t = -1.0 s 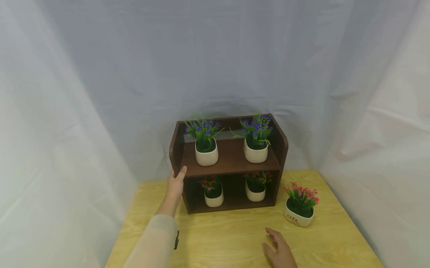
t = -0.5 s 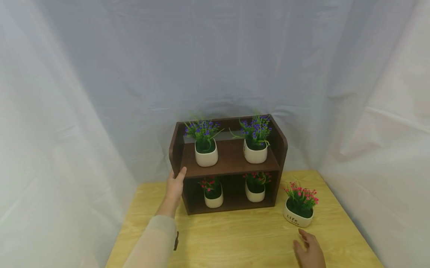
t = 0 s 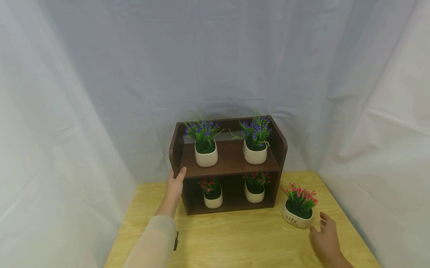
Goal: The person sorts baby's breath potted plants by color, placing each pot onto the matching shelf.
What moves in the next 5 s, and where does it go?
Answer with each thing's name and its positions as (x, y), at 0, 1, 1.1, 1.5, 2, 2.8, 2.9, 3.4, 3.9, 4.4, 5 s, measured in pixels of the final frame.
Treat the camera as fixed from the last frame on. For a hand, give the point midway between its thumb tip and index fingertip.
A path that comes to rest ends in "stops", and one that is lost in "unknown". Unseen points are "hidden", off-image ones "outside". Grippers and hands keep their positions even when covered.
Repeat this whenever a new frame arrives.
pink baby's breath plant in white pot: (299, 209) (297, 213) (297, 214) (298, 214) (300, 212) (276, 207) (272, 205) (249, 192) (236, 168) (234, 158) (235, 165)
right hand: (307, 216) (295, 214) (295, 215) (294, 218) (295, 215) (270, 212) (267, 210) (245, 199) (233, 175) (230, 165) (230, 172)

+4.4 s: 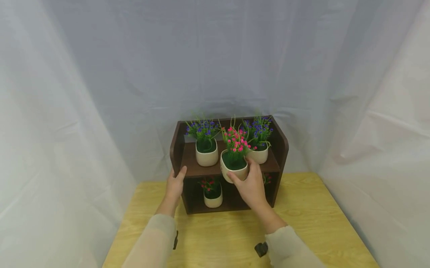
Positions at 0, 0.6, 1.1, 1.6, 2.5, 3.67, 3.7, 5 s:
pink baby's breath plant in white pot: (234, 158) (236, 165) (237, 184) (240, 193) (237, 198) (236, 196) (236, 196) (233, 193)
right hand: (231, 164) (231, 172) (229, 188) (231, 197) (232, 201) (232, 197) (232, 198) (230, 194)

